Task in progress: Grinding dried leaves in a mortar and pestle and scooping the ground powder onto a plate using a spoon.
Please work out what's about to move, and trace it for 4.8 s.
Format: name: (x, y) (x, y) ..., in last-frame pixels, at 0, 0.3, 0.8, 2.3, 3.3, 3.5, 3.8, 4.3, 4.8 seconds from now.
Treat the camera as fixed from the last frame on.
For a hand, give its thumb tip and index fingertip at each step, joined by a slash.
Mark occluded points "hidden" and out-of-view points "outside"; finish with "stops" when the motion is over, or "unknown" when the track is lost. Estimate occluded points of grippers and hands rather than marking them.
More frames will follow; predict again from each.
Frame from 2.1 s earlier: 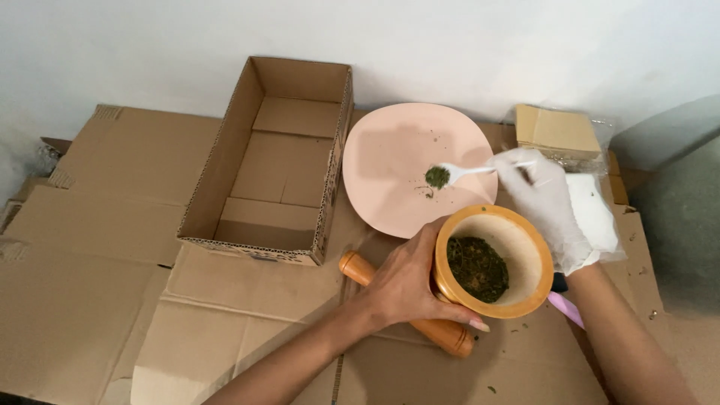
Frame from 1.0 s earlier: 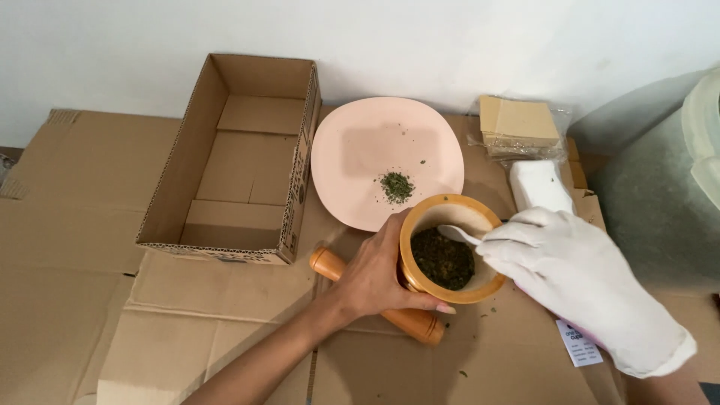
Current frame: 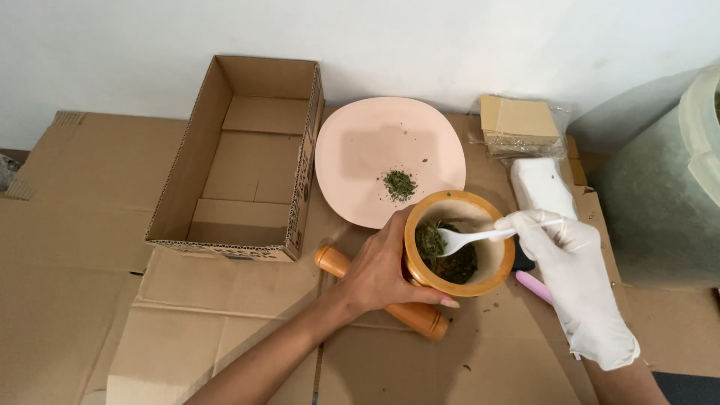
wooden mortar: (459, 244) (458, 244) (458, 243) (462, 263) (466, 268) (468, 270) (467, 268) (466, 269) (462, 255)
white plastic spoon: (481, 235) (494, 229) (489, 156) (464, 275) (464, 282) (471, 250) (471, 273) (466, 279) (474, 243)
left hand: (449, 305)/(424, 206) (449, 305)/(425, 205) (447, 303)/(423, 205) (444, 310)/(435, 213) (442, 316)/(433, 217) (444, 318)/(434, 221) (443, 316)/(432, 220) (445, 317)/(434, 219) (449, 310)/(431, 208)
right hand: (514, 220)/(495, 234) (531, 212)/(509, 223) (527, 142)/(507, 149) (495, 289)/(472, 279) (526, 297)/(495, 295) (521, 302)/(479, 284) (525, 305)/(486, 299) (478, 267)/(476, 286) (490, 231)/(484, 245)

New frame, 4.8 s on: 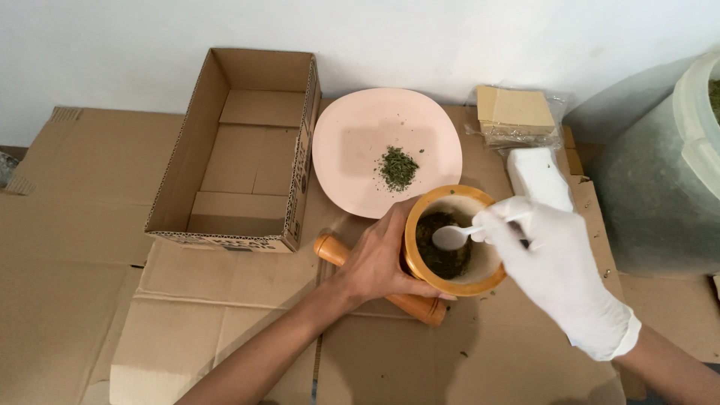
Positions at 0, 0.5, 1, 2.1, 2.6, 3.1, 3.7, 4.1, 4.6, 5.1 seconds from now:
wooden mortar: (458, 242) (457, 241) (459, 240) (461, 250) (462, 257) (465, 259) (454, 239) (450, 233) (455, 239) (461, 257)
white plastic spoon: (470, 231) (449, 241) (478, 217) (467, 266) (477, 286) (483, 270) (527, 209) (454, 158) (491, 226) (462, 231)
left hand: (446, 296)/(428, 197) (448, 297)/(429, 196) (446, 296)/(426, 198) (444, 303)/(427, 202) (441, 306)/(426, 210) (443, 307)/(429, 211) (446, 296)/(415, 196) (446, 292)/(410, 196) (444, 297)/(416, 199) (441, 300)/(427, 209)
right hand: (486, 219)/(481, 232) (453, 213)/(451, 230) (503, 187)/(490, 203) (496, 286)/(473, 272) (501, 308)/(487, 294) (508, 267)/(494, 276) (566, 211)/(549, 213) (473, 160)/(467, 153) (526, 239)/(503, 233) (491, 264)/(464, 239)

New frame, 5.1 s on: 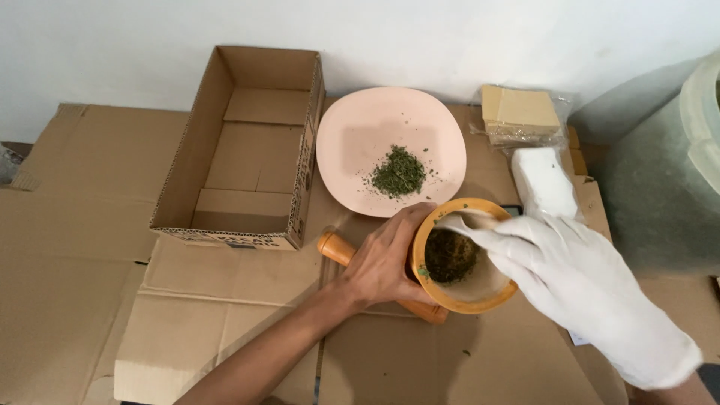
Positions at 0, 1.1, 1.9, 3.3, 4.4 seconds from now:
wooden mortar: (467, 256) (465, 243) (463, 241) (468, 259) (463, 250)
white plastic spoon: (468, 231) (472, 254) (472, 256) (472, 280) (452, 229)
right hand: (497, 264)/(470, 239) (495, 266)/(483, 259) (485, 247)/(506, 268) (484, 282)/(491, 286) (460, 207)/(457, 231)

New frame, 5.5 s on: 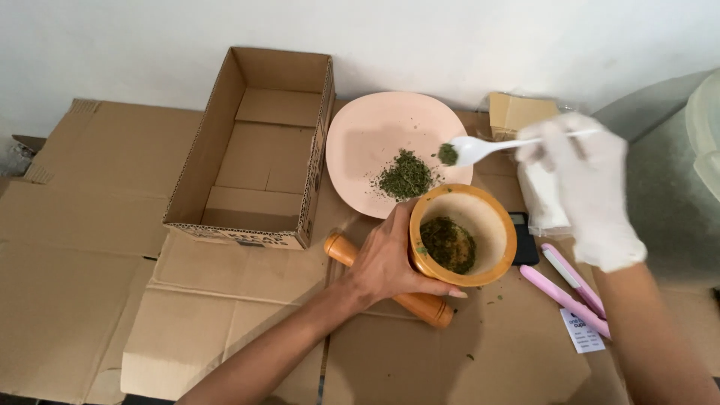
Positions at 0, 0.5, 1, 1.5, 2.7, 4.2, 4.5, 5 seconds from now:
wooden mortar: (461, 236) (464, 240) (468, 251) (460, 239) stops
white plastic spoon: (506, 144) (517, 204) (461, 265) (469, 251) (463, 228) (460, 227) (442, 224) (453, 242)
right hand: (541, 140)/(520, 146) (541, 192)/(530, 225) (472, 285)/(480, 285) (470, 232)/(491, 254) (482, 195)/(472, 230) (468, 221)/(479, 233) (437, 193)/(458, 219) (465, 244)/(471, 249)

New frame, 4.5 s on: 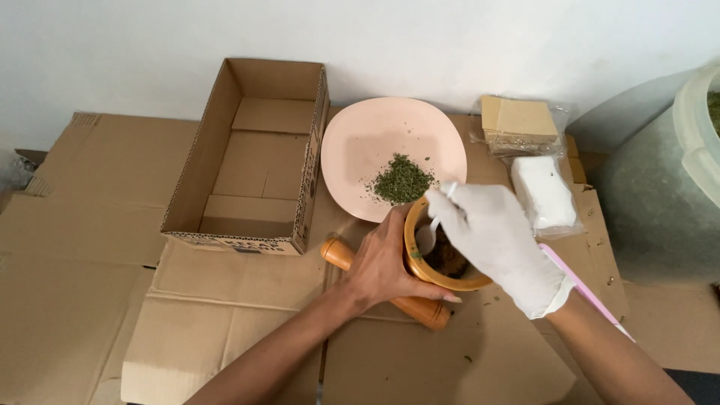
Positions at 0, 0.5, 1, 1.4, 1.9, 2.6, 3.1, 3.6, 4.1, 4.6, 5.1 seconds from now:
white plastic spoon: (434, 224) (446, 242) (444, 243) (432, 217) (473, 213) (489, 143) (491, 221) (454, 226) (442, 235) (428, 244) (478, 214)
right hand: (429, 194)/(450, 219) (457, 243)/(464, 248) (431, 207)/(453, 228) (434, 189)/(435, 221) (506, 181)/(480, 204) (506, 132)/(485, 145) (491, 191)/(487, 217) (448, 203)/(461, 228) (410, 223)/(437, 242) (423, 217)/(435, 253) (515, 178)/(488, 202)

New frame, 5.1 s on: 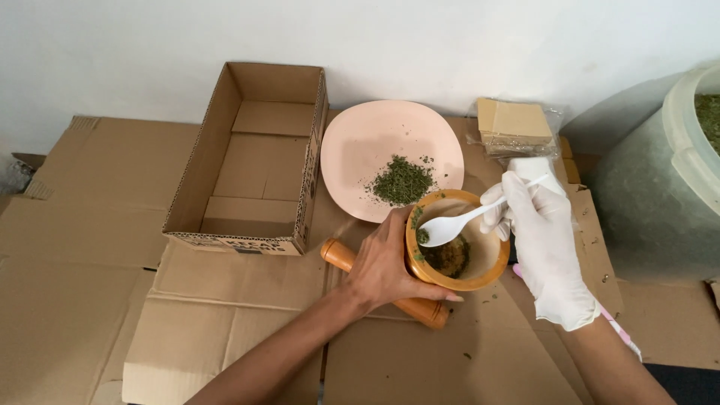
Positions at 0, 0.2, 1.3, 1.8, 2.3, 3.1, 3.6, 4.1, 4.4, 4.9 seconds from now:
white plastic spoon: (475, 213) (477, 201) (444, 222) (457, 247) (439, 245) (468, 215) (498, 208) (455, 154) (481, 207) (474, 218)
right hand: (510, 177)/(485, 201) (514, 167)/(489, 187) (436, 210)/(458, 228) (457, 238)/(483, 246) (437, 211)/(463, 240) (494, 187)/(470, 208) (535, 181)/(511, 201) (464, 142)/(468, 168) (495, 168)/(484, 192) (511, 195)/(510, 167)

